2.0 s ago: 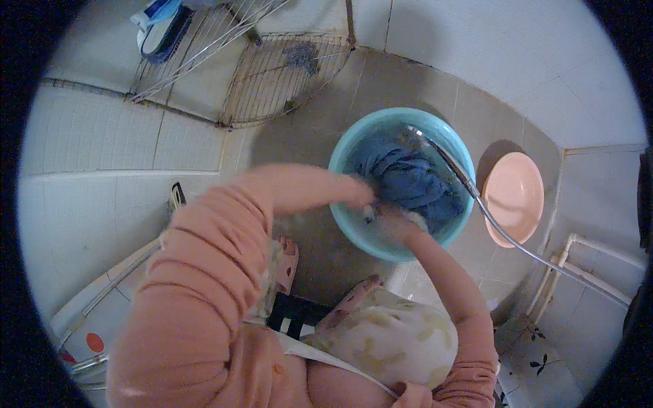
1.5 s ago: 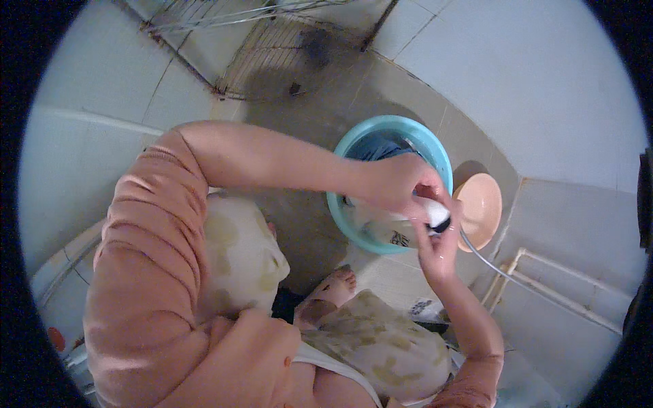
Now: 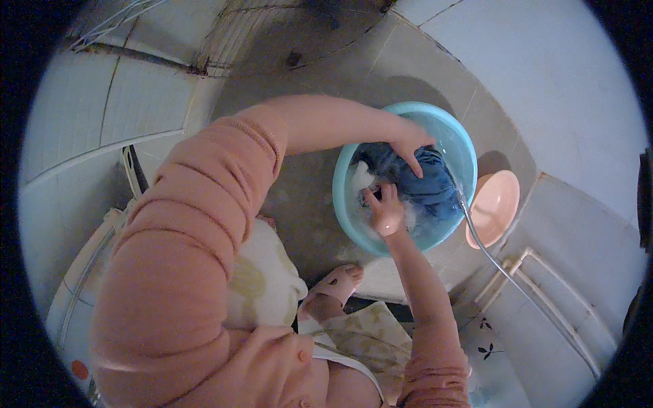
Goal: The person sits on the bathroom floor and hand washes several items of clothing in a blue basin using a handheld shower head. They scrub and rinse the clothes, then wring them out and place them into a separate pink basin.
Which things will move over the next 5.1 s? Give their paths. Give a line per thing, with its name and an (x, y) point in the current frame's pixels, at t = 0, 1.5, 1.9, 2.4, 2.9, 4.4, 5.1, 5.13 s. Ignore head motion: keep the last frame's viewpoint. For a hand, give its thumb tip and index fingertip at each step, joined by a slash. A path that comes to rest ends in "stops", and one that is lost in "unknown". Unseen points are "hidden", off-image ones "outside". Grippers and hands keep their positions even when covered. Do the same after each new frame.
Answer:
white shirt with dark trim: (372, 194) (392, 209) (384, 202) (440, 264) (394, 214) (397, 215) (387, 202) (387, 200)
blue denim garment: (423, 178) (425, 181) (431, 188) (422, 174) (431, 181) (427, 182) (428, 194) (428, 195)
right hand: (366, 207)/(366, 191) (369, 217)/(364, 189) (373, 202)/(377, 186) (547, 357)/(548, 322) (426, 222)/(428, 209) (439, 238)/(444, 223) (362, 198)/(371, 180) (363, 197)/(372, 179)

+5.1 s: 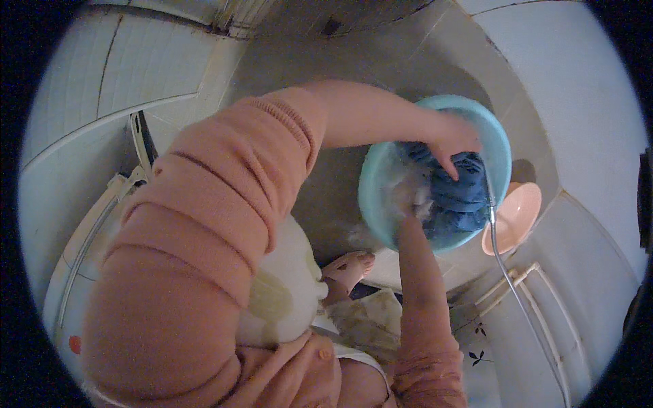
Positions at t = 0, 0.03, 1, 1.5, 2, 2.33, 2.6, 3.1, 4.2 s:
white shirt with dark trim: (410, 194) (411, 191) (404, 194) (401, 192) (454, 290) (418, 221) (398, 175) (402, 182) (400, 189)
blue denim garment: (455, 194) (455, 194) (461, 188) (453, 191) (453, 179) (454, 189) (452, 192) (455, 198) (458, 185)
left hand: (452, 177)/(474, 152) (451, 178)/(474, 152) (452, 177)/(467, 150) (448, 176)/(470, 153) (446, 174)/(465, 147) (451, 174)/(462, 146) (451, 176)/(461, 148) (452, 172)/(474, 153) (430, 163)/(460, 144)
right hand: (385, 186)/(397, 168) (387, 185)/(399, 167) (416, 211)/(420, 186) (387, 179)/(392, 160) outside/(519, 407) (458, 271)/(472, 258) (389, 191)/(396, 171) (399, 168)/(403, 158) (418, 198)/(425, 180)

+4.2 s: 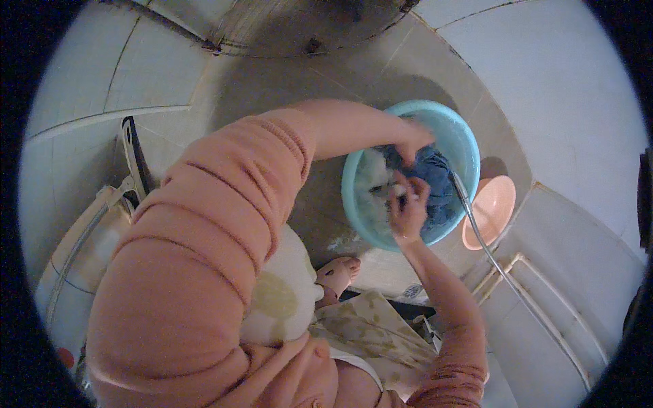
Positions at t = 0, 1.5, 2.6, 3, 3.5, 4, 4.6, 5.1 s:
white shirt with dark trim: (377, 189) (480, 280) (449, 276) (459, 291) (430, 282) (453, 285) (452, 293) (435, 293)
blue denim garment: (432, 184) (418, 180) stops
left hand: (404, 165)/(430, 145) (446, 253)/(468, 231) (475, 230)/(462, 251) (478, 250)/(478, 255) (431, 299)/(445, 306) (450, 278)/(450, 266) (480, 262)/(483, 267) (435, 325)/(451, 327)
right hand: (395, 195)/(400, 178) (559, 347)/(550, 343) (461, 342)/(496, 327) (470, 357)/(496, 328) (472, 286)/(466, 273) (467, 315)/(486, 318) (466, 349)/(478, 332) (461, 272)/(451, 271)

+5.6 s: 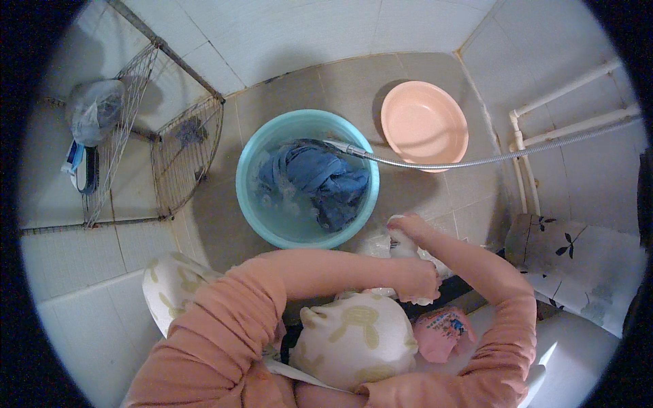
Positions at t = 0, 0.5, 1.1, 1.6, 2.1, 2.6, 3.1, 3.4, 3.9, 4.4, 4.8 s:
white shirt with dark trim: (408, 250) (390, 262) (439, 178) (419, 125) stops
blue denim garment: (318, 181) (318, 181) (318, 181) (318, 181) (310, 177) (300, 182) (283, 199) (298, 197) (322, 200) (316, 200) (316, 200)
handheld shower head: (337, 146) (337, 146) (337, 146) (337, 146) (337, 146) (337, 146) (337, 146) (337, 146) (323, 135) (317, 125) (428, 91)
left hand: (411, 296)/(423, 292) (396, 294)/(400, 290) (421, 209)/(423, 189) (327, 156)/(333, 154) (285, 208)/(294, 160) (291, 205)/(301, 154) (285, 187)/(300, 174) (290, 189)/(307, 164) (303, 175)/(311, 171) (299, 163)/(307, 163) (305, 159)/(299, 139)
right hand: (388, 225)/(389, 226) (370, 235)/(377, 235) (460, 148)/(458, 141) (407, 144)/(406, 138) (338, 217)/(345, 168) (329, 192)/(316, 160) (296, 192)/(262, 173) (322, 215)/(300, 195) (339, 148)/(338, 134) (345, 146)/(363, 132) (440, 118)/(450, 121)

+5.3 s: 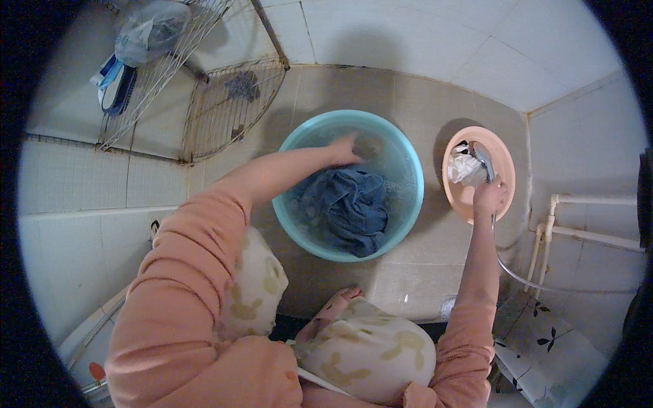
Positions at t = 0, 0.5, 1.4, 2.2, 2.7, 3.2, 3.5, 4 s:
blue denim garment: (347, 207) (347, 207) (341, 202) (313, 191) stops
small tan garment: (367, 146) (363, 154) (389, 154) (376, 123) (356, 147) (363, 143) (357, 144) (353, 127)
left hand: (361, 162)/(357, 136) (352, 170)/(351, 174) (361, 187)/(355, 152) (345, 109)/(368, 128) (357, 143)/(363, 135) (358, 135)/(366, 132) (355, 141)/(357, 139) (350, 114)/(358, 111)
right hand: (484, 181)/(497, 176) (376, 157)/(374, 146) (404, 193)/(400, 179) (389, 127)/(376, 97) (377, 141)/(382, 136) (365, 147)/(377, 141) (368, 146)/(377, 143) (358, 122)/(373, 123)

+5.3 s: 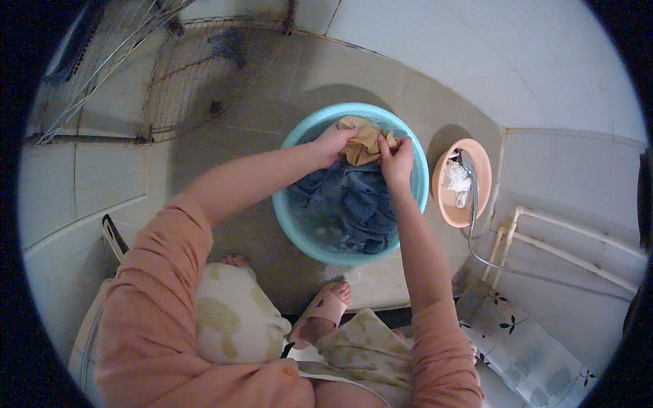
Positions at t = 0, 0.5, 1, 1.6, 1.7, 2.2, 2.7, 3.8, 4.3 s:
small tan garment: (362, 142) (357, 142) (364, 141) (347, 133) (337, 135) (352, 147) (330, 133) (349, 143) (354, 138)
left hand: (358, 126)/(363, 125) (351, 119)/(365, 130) (352, 119)/(368, 124) (346, 122)/(361, 129) (343, 123)/(359, 130) (346, 127)/(356, 131) (358, 144)/(363, 141) (352, 122)/(364, 130) (350, 123)/(364, 129)
right hand: (379, 137)/(393, 142) (369, 138)/(373, 138) (377, 128)/(385, 129) (339, 140)/(350, 134) (324, 144)/(335, 136) (361, 145)/(369, 138) (309, 150)/(326, 137) (350, 129)/(359, 129) (360, 142)/(368, 134)

